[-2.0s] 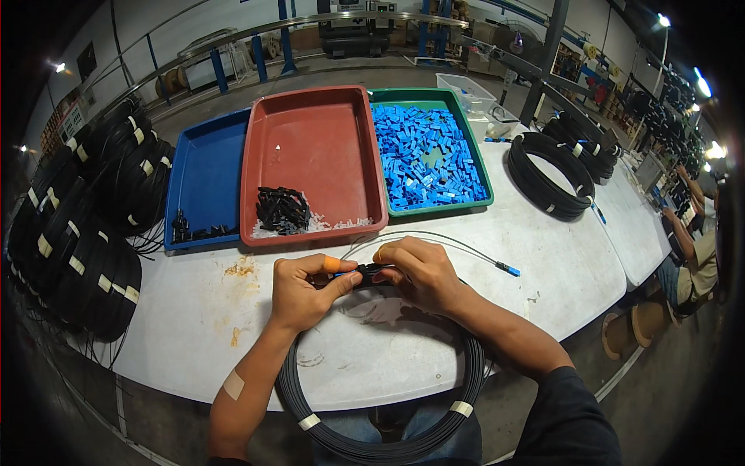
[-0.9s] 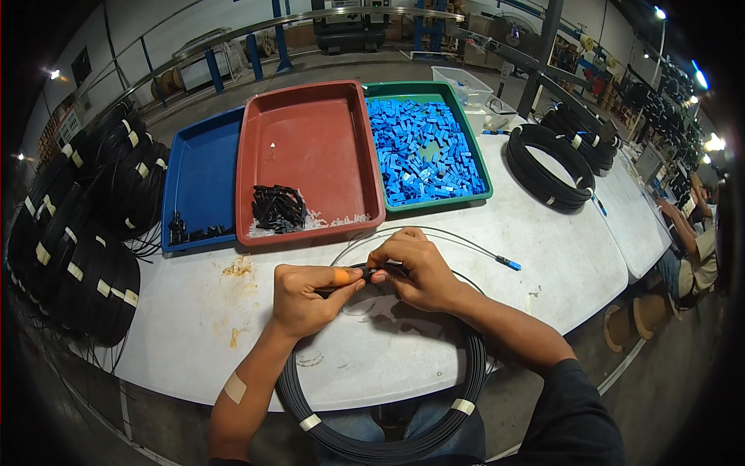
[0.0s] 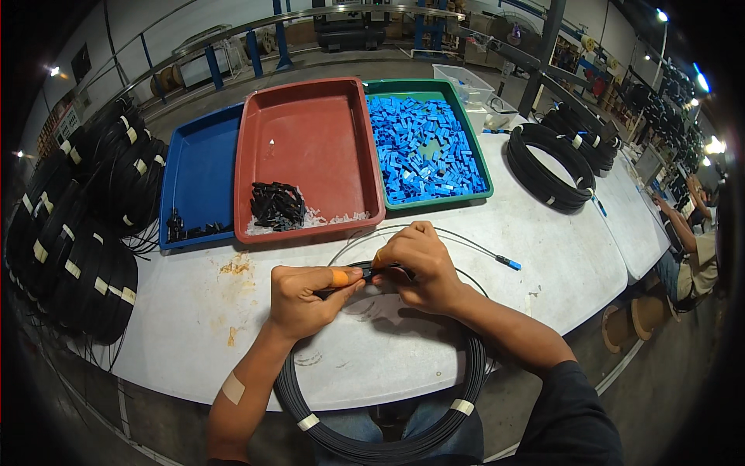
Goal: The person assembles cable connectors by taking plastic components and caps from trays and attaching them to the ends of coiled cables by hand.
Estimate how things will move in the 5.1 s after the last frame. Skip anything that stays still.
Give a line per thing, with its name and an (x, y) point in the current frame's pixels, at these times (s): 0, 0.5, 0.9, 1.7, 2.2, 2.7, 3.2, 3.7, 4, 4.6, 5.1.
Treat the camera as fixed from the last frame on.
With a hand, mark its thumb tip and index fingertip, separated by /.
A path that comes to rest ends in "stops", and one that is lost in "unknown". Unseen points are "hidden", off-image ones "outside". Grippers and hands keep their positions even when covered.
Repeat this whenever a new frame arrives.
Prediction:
left hand: (357, 283)/(356, 275) (360, 288)/(358, 280) (359, 290)/(358, 283) (359, 294)/(360, 289) (358, 295)/(359, 291) (359, 295)/(357, 296) (359, 295)/(361, 291) (357, 287)/(358, 283) (358, 297)/(359, 297) (357, 291)/(355, 292) (353, 292)/(355, 292)

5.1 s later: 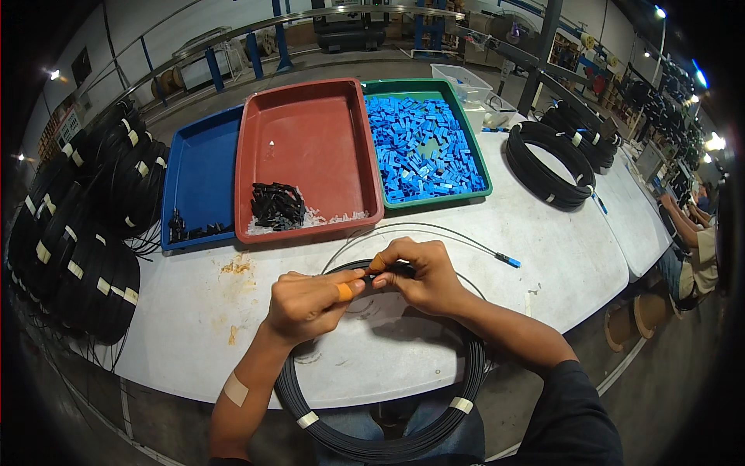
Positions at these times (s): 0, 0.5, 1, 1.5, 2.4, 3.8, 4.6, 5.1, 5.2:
blue and black cable connector: (368, 278) (366, 279) (370, 279) (370, 281) (373, 279) (369, 281) (337, 238) (306, 271) (303, 272)
left hand: (353, 290)/(356, 290) (357, 289)/(355, 288) (357, 289)/(357, 288) (358, 291)/(356, 292) (362, 290)/(359, 292) (357, 288)/(356, 293) (334, 247)/(334, 239) (304, 274)/(309, 269) (303, 277)/(308, 267)
right hand: (378, 276)/(376, 271) (376, 276)/(377, 274) (378, 278)/(381, 274) (376, 284)/(382, 279) (384, 278)/(390, 277) (385, 276)/(386, 274) (419, 245)/(420, 219) (478, 318)/(474, 297) (468, 338)/(473, 306)

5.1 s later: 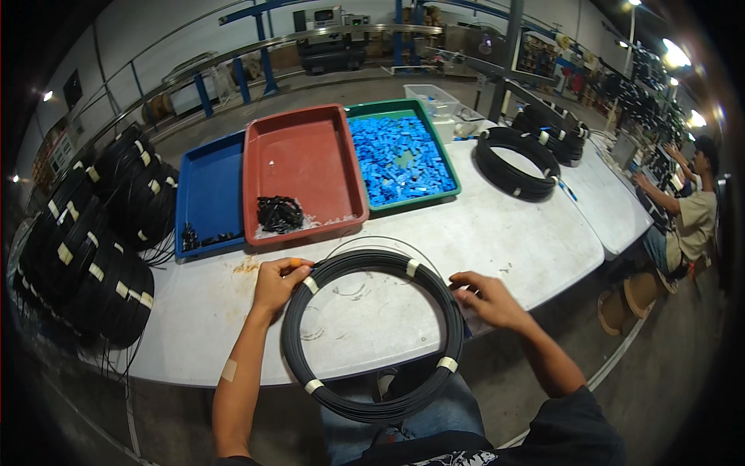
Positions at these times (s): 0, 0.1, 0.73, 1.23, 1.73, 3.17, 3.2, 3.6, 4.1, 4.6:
black cable coil with blue connectors: (372, 336) (370, 334) (382, 320) (507, 212) (525, 174) (523, 160) (523, 159) (519, 166) (519, 153) (519, 153)
blue and black cable connector: (307, 267) (305, 267) (293, 316) (411, 233) (453, 183) (465, 175) (466, 173) (476, 169) (476, 169) hidden
left hand: (306, 270)/(310, 266) (306, 271)/(309, 264) (301, 327)/(297, 291) (427, 210)/(428, 185) (480, 162)/(477, 147) (480, 150)/(481, 135) (482, 150)/(483, 134) (487, 155)/(477, 137) (479, 230)/(477, 230) (246, 320)/(247, 317)
right hand: (456, 294)/(452, 278) (449, 311)/(452, 285) (443, 354)/(453, 311) (563, 256)/(567, 223) (561, 198)/(564, 181) (554, 183)/(558, 166) (556, 184)/(559, 167) (558, 180)/(565, 176) (522, 212)/(526, 206) (325, 277)/(322, 275)

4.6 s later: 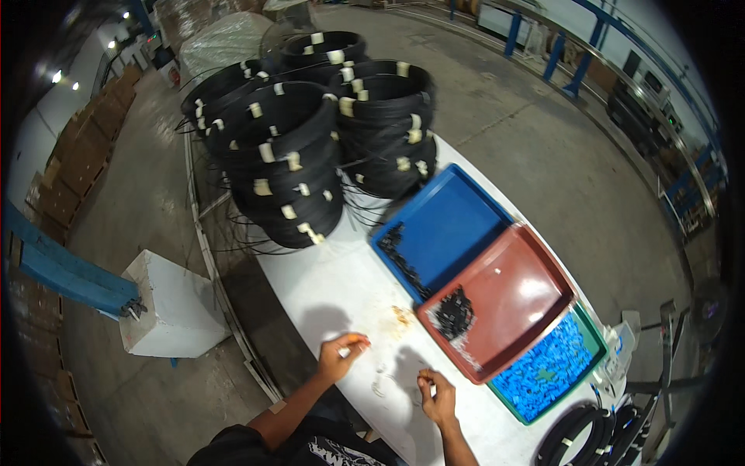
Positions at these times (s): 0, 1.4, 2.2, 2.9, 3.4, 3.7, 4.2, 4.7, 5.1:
black cable coil with white tape: (270, 120) (267, 122) (369, 386) (383, 408) stops
left hand: (362, 346)/(365, 342) (225, 150)/(203, 126) (315, 400)/(311, 375) (343, 378)/(365, 357) (351, 374)/(362, 348) (348, 372)/(368, 353) (392, 366)/(422, 369) (390, 291)/(398, 288) (403, 252)/(412, 251)
right hand: (421, 379)/(422, 374) (328, 119)/(342, 88) (427, 390)/(434, 384) (412, 432)/(445, 432) (425, 376)/(438, 366) (417, 340)/(428, 333) (425, 331)/(432, 329) (427, 340)/(430, 333) (420, 343)/(423, 336)

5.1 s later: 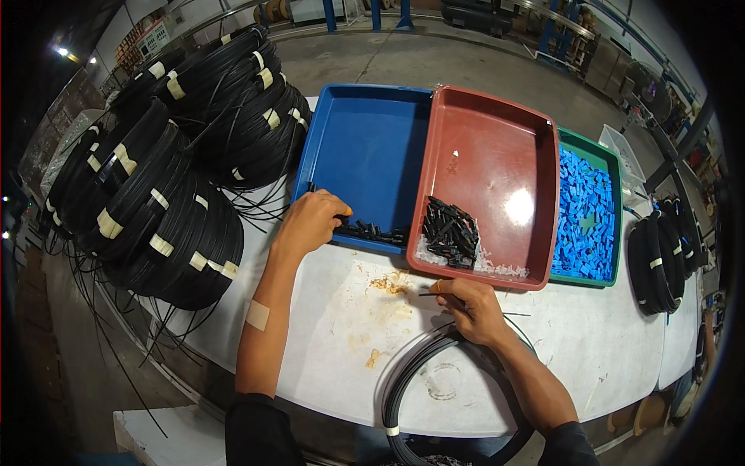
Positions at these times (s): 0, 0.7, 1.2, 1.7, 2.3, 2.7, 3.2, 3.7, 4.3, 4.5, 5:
small black connector cap: (341, 218) (360, 209) (452, 286) (460, 294) (462, 294) (471, 299) (473, 315) hidden hidden hidden hidden
black connector body: hidden hidden hidden hidden hidden hidden hidden hidden (445, 213) (452, 208) (476, 286)
left hand: (337, 218)/(346, 210) (360, 213)/(365, 203) (444, 283)/(446, 275) (451, 297)/(454, 288) (454, 300)/(457, 291) (457, 302)/(458, 287) (457, 310)/(456, 305) (437, 265)/(439, 251) (437, 222)/(440, 207) (450, 220)/(453, 202) (476, 283)/(473, 273)
right hand: (439, 300)/(436, 289) (444, 297)/(436, 287) (480, 300)/(478, 291) (480, 306)/(480, 299) (482, 304)/(483, 296) (484, 304)/(484, 298) (475, 322)/(472, 311) (480, 316)/(477, 307) (481, 321)/(479, 312) (481, 318)/(481, 309) (492, 305)/(494, 300)

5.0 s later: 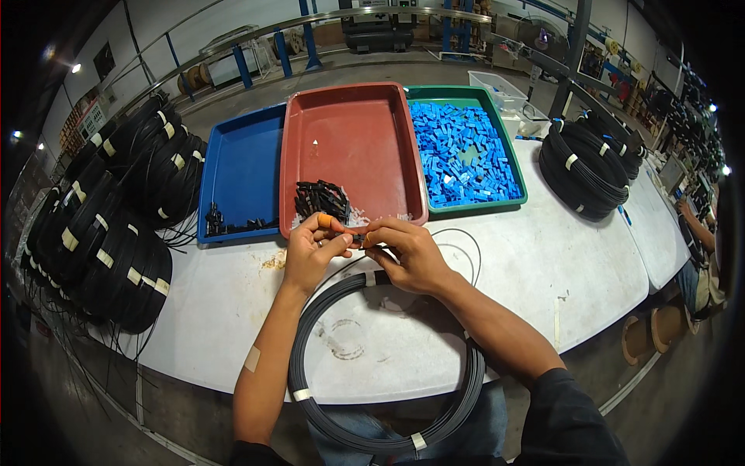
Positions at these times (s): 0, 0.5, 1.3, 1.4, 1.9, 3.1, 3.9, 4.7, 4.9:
black connector body: (348, 239) (354, 248) (359, 249) (360, 250) (364, 255) (357, 261) (359, 260) (361, 265) (362, 267)
left hand: (346, 235)/(340, 227) (353, 257)/(358, 243) (353, 257)/(354, 232) (352, 256)/(354, 232) (353, 257)/(360, 240) (360, 268)/(353, 235) (364, 267)/(349, 246) (369, 271)/(358, 264) (370, 271)/(366, 263)
right hand: (370, 252)/(367, 245) (380, 263)/(373, 256) (386, 257)/(382, 250) (384, 255)/(383, 249) (384, 258)/(382, 252) (384, 267)/(378, 259) (391, 268)/(384, 260) (395, 273)/(388, 266) (387, 266)/(383, 260)

